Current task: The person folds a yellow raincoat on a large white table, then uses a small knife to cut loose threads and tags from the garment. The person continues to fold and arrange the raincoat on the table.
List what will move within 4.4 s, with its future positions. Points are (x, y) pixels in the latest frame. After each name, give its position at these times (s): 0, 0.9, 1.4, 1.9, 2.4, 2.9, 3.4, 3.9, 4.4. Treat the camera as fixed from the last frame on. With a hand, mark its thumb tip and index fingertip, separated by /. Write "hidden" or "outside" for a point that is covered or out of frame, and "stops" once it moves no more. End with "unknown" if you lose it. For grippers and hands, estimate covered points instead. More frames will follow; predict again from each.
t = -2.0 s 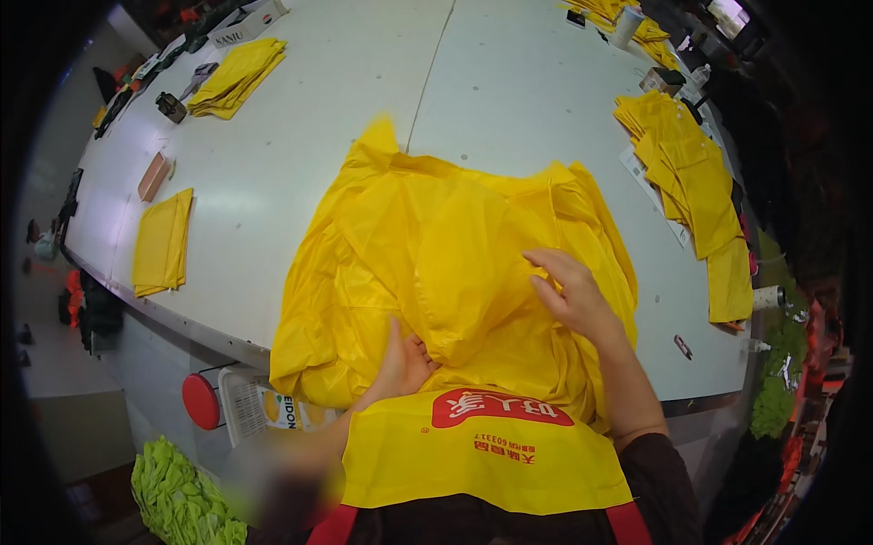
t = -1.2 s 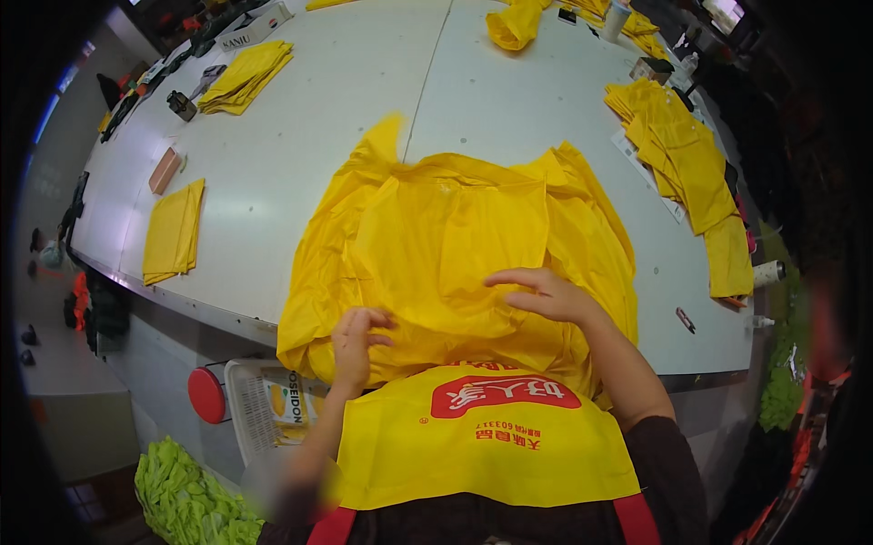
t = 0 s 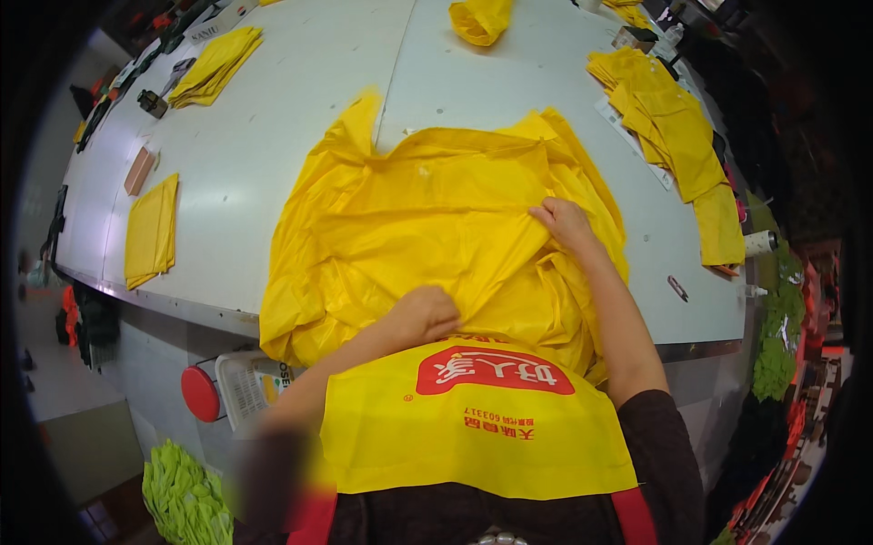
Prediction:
yellow hooded raincoat: (447, 248) (446, 232) (437, 234) (420, 233) (406, 228) (433, 224) (478, 224) (417, 230) (406, 229)
small pink thread snips: (678, 287) (678, 287) (678, 287) (678, 287) (678, 287) (676, 279) (643, 206) (514, 168) (404, 163)
left hand: (454, 321)/(448, 313) (410, 293)/(408, 285) (328, 198)/(340, 211) (334, 221)/(327, 210) (342, 211)/(338, 203) (346, 194)/(336, 182) (353, 195)/(352, 190) (368, 190)/(364, 183) (375, 190)/(373, 180)
right hand: (527, 216)/(543, 221) (535, 149)/(531, 146) (539, 147)/(538, 152) (558, 133)/(558, 133) (664, 219)/(673, 204) (678, 288)/(679, 287) (644, 211)/(641, 211) (534, 182)/(518, 158) (422, 185)/(415, 187)

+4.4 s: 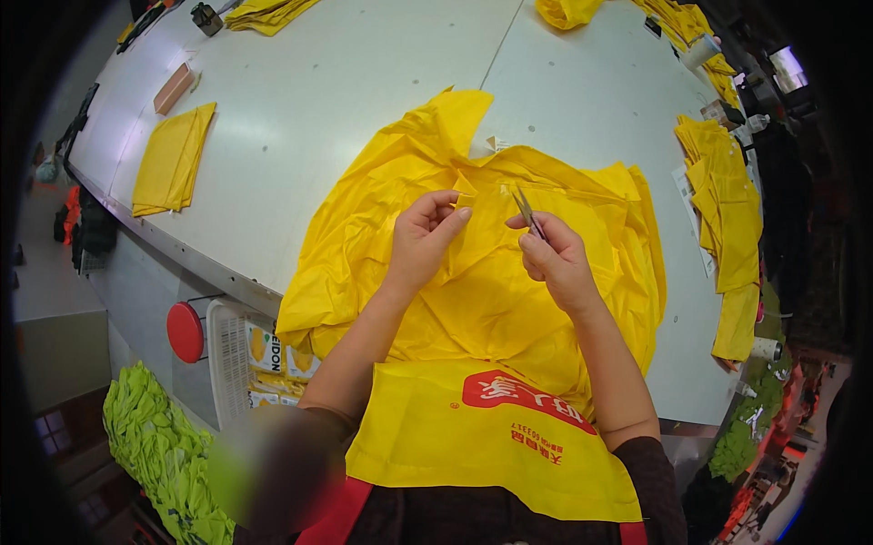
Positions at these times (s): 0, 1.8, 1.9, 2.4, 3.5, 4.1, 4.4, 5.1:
small pink thread snips: (529, 218) (663, 337) stops
left hand: (464, 212)/(462, 197) (535, 283)/(547, 260) (535, 291)/(546, 260) (449, 268)/(449, 244) (486, 259)/(498, 237) (486, 250)/(486, 244) (474, 253)/(468, 236) (481, 280)/(480, 265)
right hand: (525, 234)/(511, 227) (573, 277)/(565, 281) (576, 272)/(580, 264) (518, 280)/(517, 257) (489, 272)/(500, 237) (520, 286)/(524, 286) (517, 256)/(525, 256) (491, 283)/(488, 254)

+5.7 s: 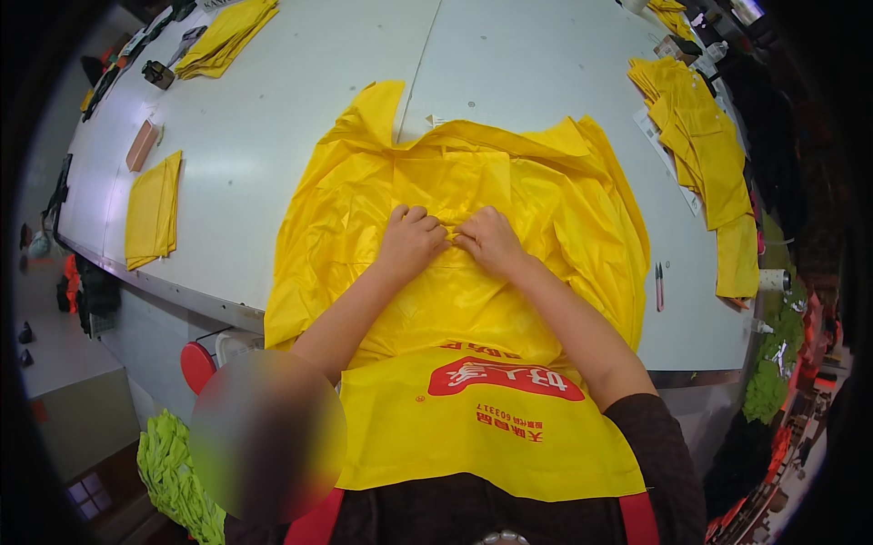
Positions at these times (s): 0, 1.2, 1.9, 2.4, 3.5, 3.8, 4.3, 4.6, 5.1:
yellow hooded raincoat: (457, 245) (458, 234) (457, 241) (451, 232) (450, 223) (458, 227) (457, 226) (460, 226) (465, 223)
left hand: (448, 249)/(442, 237) (454, 210)/(448, 201) (454, 184)/(455, 175) (465, 171)/(461, 153) (469, 135)/(460, 134) (457, 125)/(450, 125) (504, 157)/(500, 146) (511, 150)/(510, 143) (510, 149)/(508, 144)
right hand: (461, 241)/(465, 236) (465, 207)/(474, 202) (468, 182)/(473, 178) (469, 153)/(475, 155) (495, 130)/(496, 120) (518, 129)/(517, 131) (516, 125)/(517, 127) (517, 128)/(516, 130) (515, 132)/(511, 135)

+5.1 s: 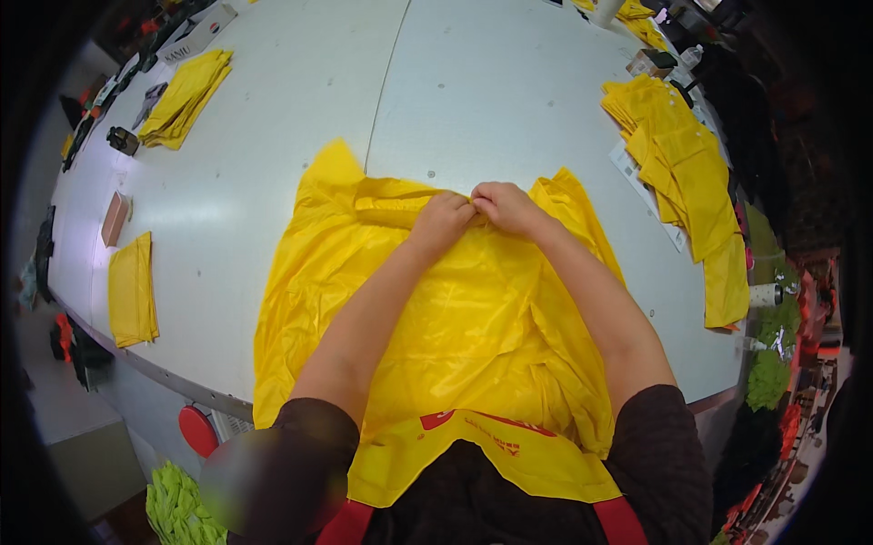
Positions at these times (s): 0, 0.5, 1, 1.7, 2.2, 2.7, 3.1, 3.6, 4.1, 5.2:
yellow hooded raincoat: (434, 307) (440, 310) (435, 305) (431, 313) (443, 309) (437, 349) (456, 375) (471, 432) (491, 436) (497, 450)
small pink thread snips: (642, 330) (642, 330) (642, 330) (642, 330) (650, 322) (630, 305) (490, 354) (509, 410) (535, 442) (537, 445)
left hand: (475, 219)/(472, 215) (473, 213)/(471, 206) (478, 212)/(474, 212) (298, 208)/(295, 204) (297, 217)/(321, 225) (347, 276)/(339, 275) (375, 344)/(364, 344) (459, 410)/(471, 342) (483, 407)/(486, 389) (492, 438)/(492, 428)
right hand: (478, 201)/(475, 202) (496, 208)/(483, 200) (495, 209)/(488, 204) (544, 211)/(541, 193) (647, 325)/(650, 327) (639, 282)/(630, 277) (449, 343)/(453, 318) (469, 402)/(473, 394) (499, 417)/(502, 412) (539, 451)/(547, 433)

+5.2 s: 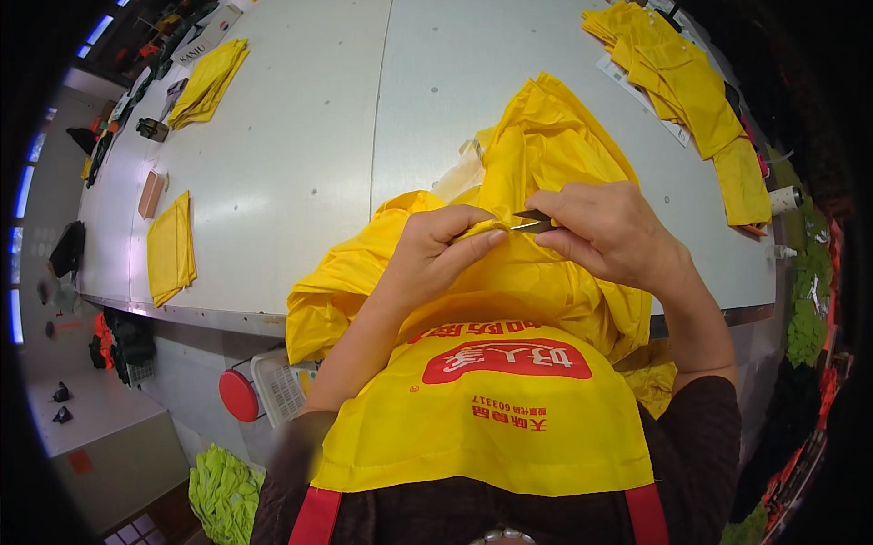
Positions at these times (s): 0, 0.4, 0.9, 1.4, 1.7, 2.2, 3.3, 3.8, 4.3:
yellow hooded raincoat: (505, 259) (504, 259) (504, 264) (508, 266) (508, 263) (504, 266) (504, 228) (452, 200) (466, 204)
small pink thread snips: (536, 222) (527, 223) (540, 230) (528, 246) (534, 232) (525, 239) (605, 138) (541, 87) (584, 113)
left hand: (496, 239)/(495, 233) (500, 240)/(499, 234) (495, 250)/(504, 236) (496, 257)/(500, 241) (503, 251)/(502, 240) (505, 254)/(508, 247) (359, 183)/(363, 178) (340, 124)/(324, 109) (512, 130)/(500, 108)
right hand: (544, 241)/(546, 215) (540, 241)/(543, 219) (544, 248)/(524, 233) (534, 261)/(524, 259) (539, 248)/(530, 241) (540, 254)/(539, 232) (581, 152)/(589, 151) (531, 98)/(534, 90) (572, 126)/(580, 127)

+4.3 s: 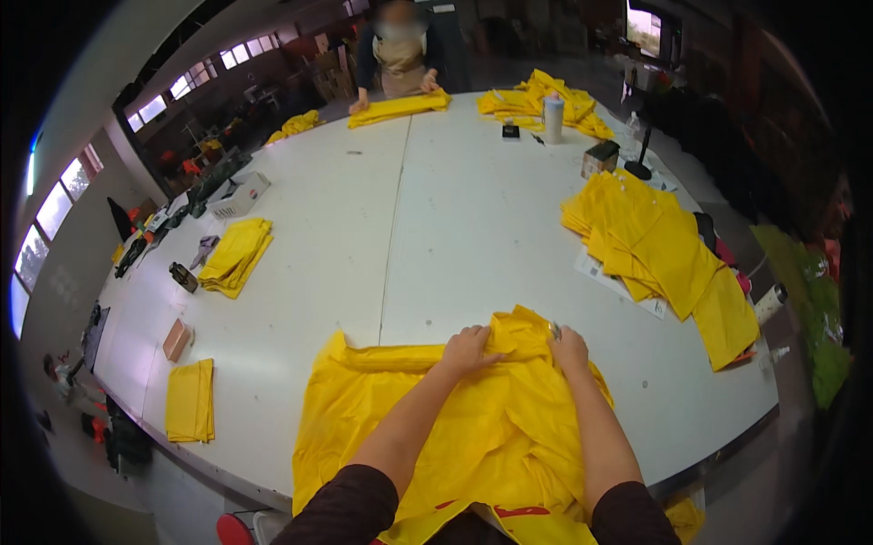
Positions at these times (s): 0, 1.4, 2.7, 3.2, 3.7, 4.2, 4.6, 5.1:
yellow hooded raincoat: (457, 422) (472, 461) (439, 397) (447, 380) (430, 384) (428, 415) (420, 414) (372, 410)
small pink thread snips: (557, 331) (654, 406) hidden hidden hidden hidden hidden hidden
left hand: (495, 354)/(485, 332) (353, 430)/(328, 405) (251, 235)/(227, 209) (330, 474)/(329, 476) (355, 460)/(354, 463) (289, 464)/(290, 468) (297, 431)/(289, 434) (302, 403)/(296, 394)
right hand: (551, 336)/(559, 335) (635, 409)/(636, 404) (631, 95)/(644, 90) (622, 442)/(645, 424) (612, 416)/(619, 416) (665, 362)/(664, 349) (408, 470)/(384, 459) (346, 428)/(334, 422)

